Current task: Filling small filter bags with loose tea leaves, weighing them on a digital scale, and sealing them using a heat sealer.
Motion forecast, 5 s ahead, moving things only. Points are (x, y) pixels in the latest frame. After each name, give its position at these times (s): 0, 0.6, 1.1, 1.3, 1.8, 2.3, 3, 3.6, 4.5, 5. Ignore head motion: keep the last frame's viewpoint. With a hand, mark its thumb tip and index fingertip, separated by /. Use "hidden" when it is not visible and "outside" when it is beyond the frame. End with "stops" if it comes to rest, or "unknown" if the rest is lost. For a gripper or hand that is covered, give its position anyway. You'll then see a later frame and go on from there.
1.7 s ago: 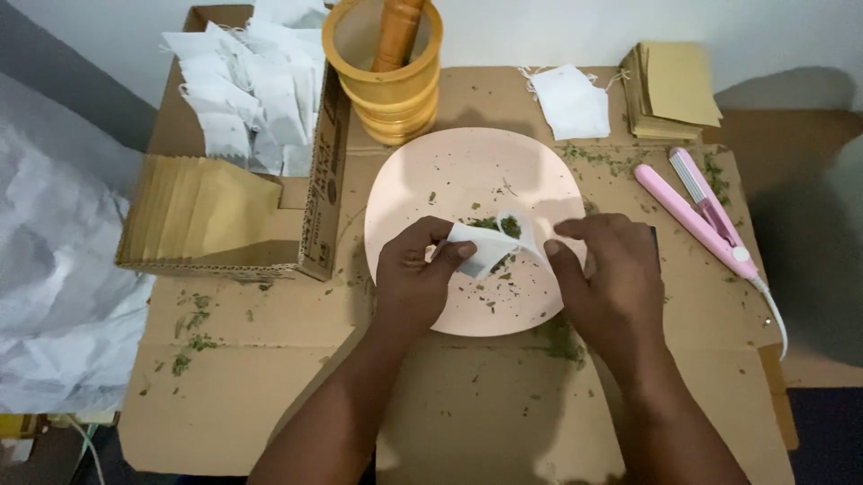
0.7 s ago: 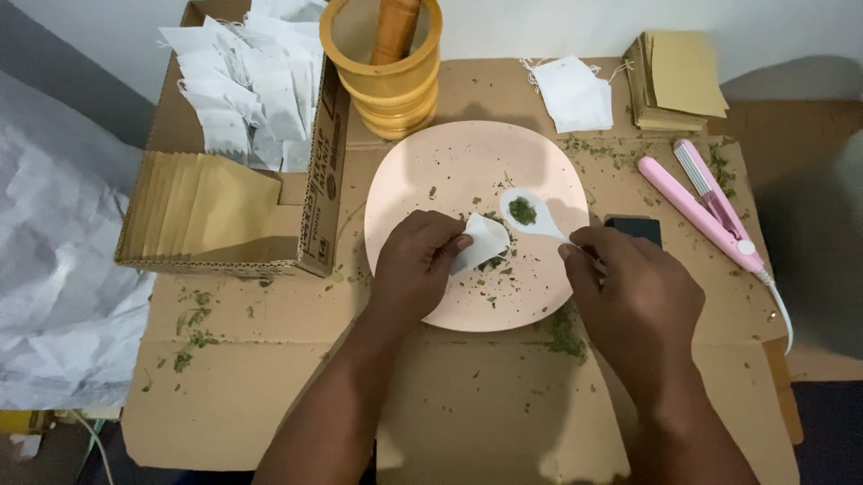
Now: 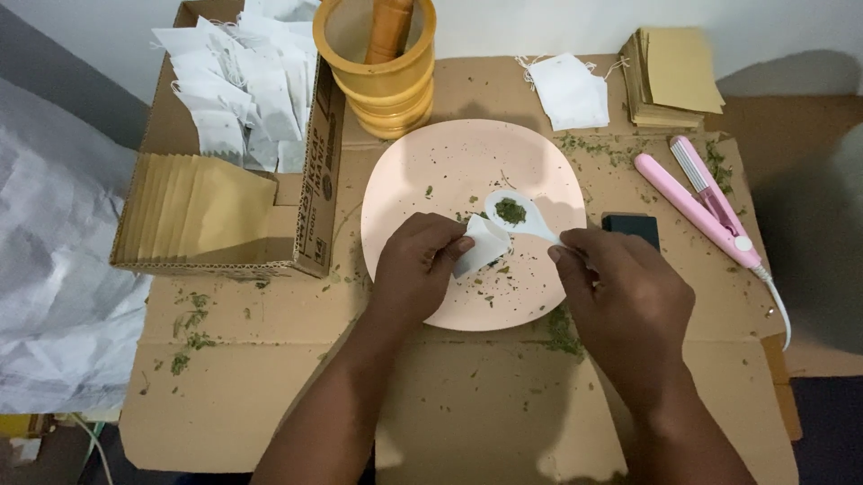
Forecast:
white filter tea bag: (481, 244) (483, 245) (484, 247) (484, 246) (483, 246) (482, 247) (483, 245) (484, 245) (463, 222) (483, 233)
white plastic spoon: (547, 234) (545, 235) (541, 236) (540, 236) (542, 235) (541, 236) (542, 236) (542, 236) (525, 227) (532, 233)
left hand: (469, 234)/(469, 230) (470, 237)/(470, 234) (468, 236)/(469, 235) (468, 236)/(469, 235) (470, 236)/(469, 235) (467, 235)/(467, 236) (468, 234)/(468, 235) (468, 235)/(468, 237) (450, 216)/(453, 217) (475, 242)/(475, 219)
right hand: (562, 246)/(568, 232) (558, 247)/(564, 234) (553, 249)/(561, 238) (552, 248)/(560, 238) (552, 248)/(561, 239) (552, 248)/(560, 240) (556, 247)/(560, 236) (557, 247)/(561, 240) (511, 261)/(517, 239) (517, 258)/(511, 257)

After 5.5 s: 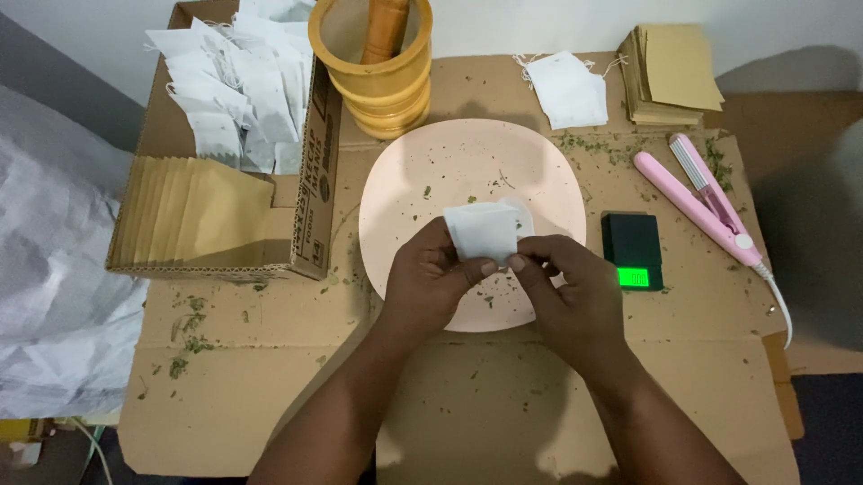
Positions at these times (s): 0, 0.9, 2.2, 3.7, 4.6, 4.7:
white filter tea bag: (483, 232) (482, 238) (447, 218) stops
left hand: (502, 266)/(488, 222) (494, 261)/(484, 225) (456, 233)/(450, 211) stops
right hand: (518, 254)/(513, 255) (520, 252)/(520, 252) (655, 299)/(640, 242) (691, 261)/(662, 221) (664, 279)/(664, 236) (666, 281)/(664, 233)

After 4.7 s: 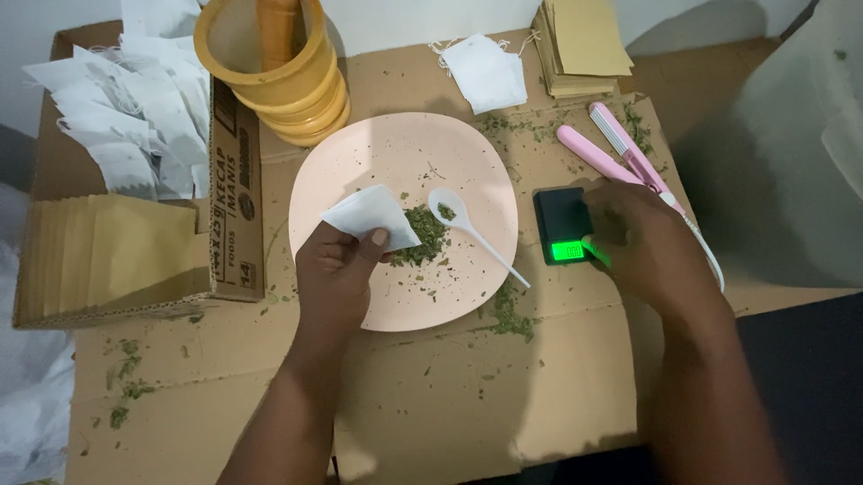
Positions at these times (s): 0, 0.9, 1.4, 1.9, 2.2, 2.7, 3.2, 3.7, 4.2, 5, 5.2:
white filter tea bag: (372, 218) (413, 239) (429, 247) (437, 255) (434, 247) (447, 260) (443, 257) (444, 255) (560, 197) (568, 200) (570, 199)
left hand: (383, 233)/(378, 214) (420, 250)/(411, 230) (442, 261)/(433, 235) (453, 264)/(434, 249) (440, 235)/(449, 254) (468, 264)/(451, 262) (458, 266)/(444, 251) (453, 267)/(442, 241) (417, 250)/(415, 229) (402, 245)/(398, 224) (403, 244)/(400, 225)
right hand: (595, 249)/(587, 202) (467, 263)/(469, 245) (471, 257)/(469, 240) (482, 245)/(475, 238) (472, 255)/(454, 255) (468, 261)/(494, 261) (474, 266)/(501, 257) (472, 257)/(474, 247) (586, 196)/(600, 187) (589, 194)/(597, 188) (592, 195)/(597, 196)

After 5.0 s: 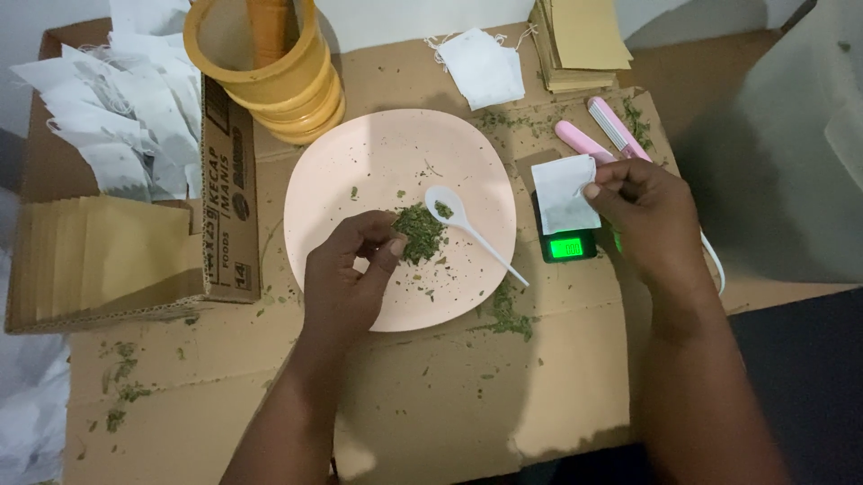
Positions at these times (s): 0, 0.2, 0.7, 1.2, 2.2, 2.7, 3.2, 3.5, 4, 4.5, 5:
white filter tea bag: (565, 195) (567, 195) (564, 198) (564, 199) (564, 199) (564, 199) (564, 199) (564, 199) (563, 199) (564, 199) (482, 221)
left hand: (397, 243)/(393, 223) (398, 243)/(394, 224) (399, 243)/(393, 219) (397, 245)/(395, 222) (399, 243)/(396, 223) (398, 244)/(396, 222) (399, 245)/(396, 222) (400, 245)/(397, 221) (400, 246)/(398, 225) (400, 244)/(396, 220) (424, 256)/(415, 211)
right hand: (587, 189)/(595, 183) (589, 191)/(594, 191) (594, 194)/(593, 183) (624, 175)/(618, 176) (628, 176)/(620, 180) (627, 174)/(619, 181) (623, 173)/(619, 180) (625, 175)/(616, 179) (594, 175)/(582, 175) (592, 169)/(582, 172) (533, 231)/(516, 211)

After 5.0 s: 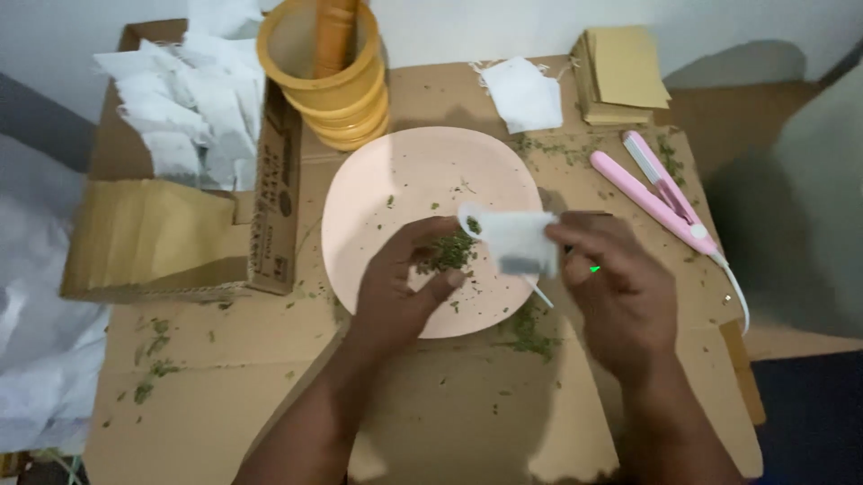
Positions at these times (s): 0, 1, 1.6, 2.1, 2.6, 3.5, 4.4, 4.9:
white filter tea bag: (519, 241) (428, 243) (435, 243) (439, 251) (446, 268) stops
pink heat sealer: (658, 199) (647, 195) (612, 196) (485, 263) stops
left hand: (461, 269)/(455, 225) (410, 243)/(411, 231) (413, 243)/(412, 229) (424, 251)/(433, 241) (431, 254)/(441, 248) (435, 259)/(442, 251) (432, 262)/(430, 230) (439, 264)/(440, 243)
right hand: (571, 256)/(556, 236) (640, 226)/(653, 191) (613, 241)/(631, 177) (498, 294)/(505, 233) (492, 290)/(496, 248) (495, 286)/(494, 252) (496, 283)/(499, 249) (498, 282)/(501, 250)

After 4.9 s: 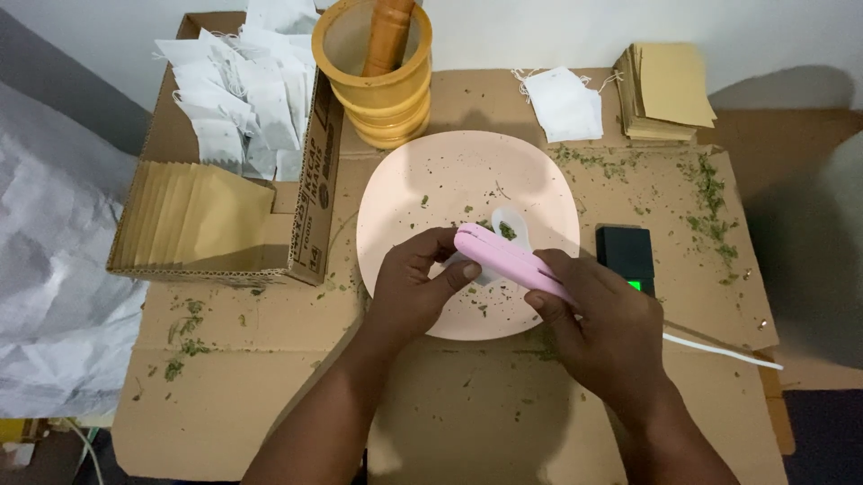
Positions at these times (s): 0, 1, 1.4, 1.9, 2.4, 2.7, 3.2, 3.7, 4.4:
pink heat sealer: (523, 267) (527, 264) (526, 265) (526, 265) (527, 265) (527, 265) (526, 265) (526, 266) (557, 248)
right hand: (537, 289)/(541, 257) (543, 287)/(547, 257) (542, 287)/(546, 257) (542, 287)/(545, 258) (541, 288)/(546, 258) (542, 286)/(544, 259) (540, 289)/(545, 256) (541, 289)/(544, 260) (571, 285)/(574, 228)

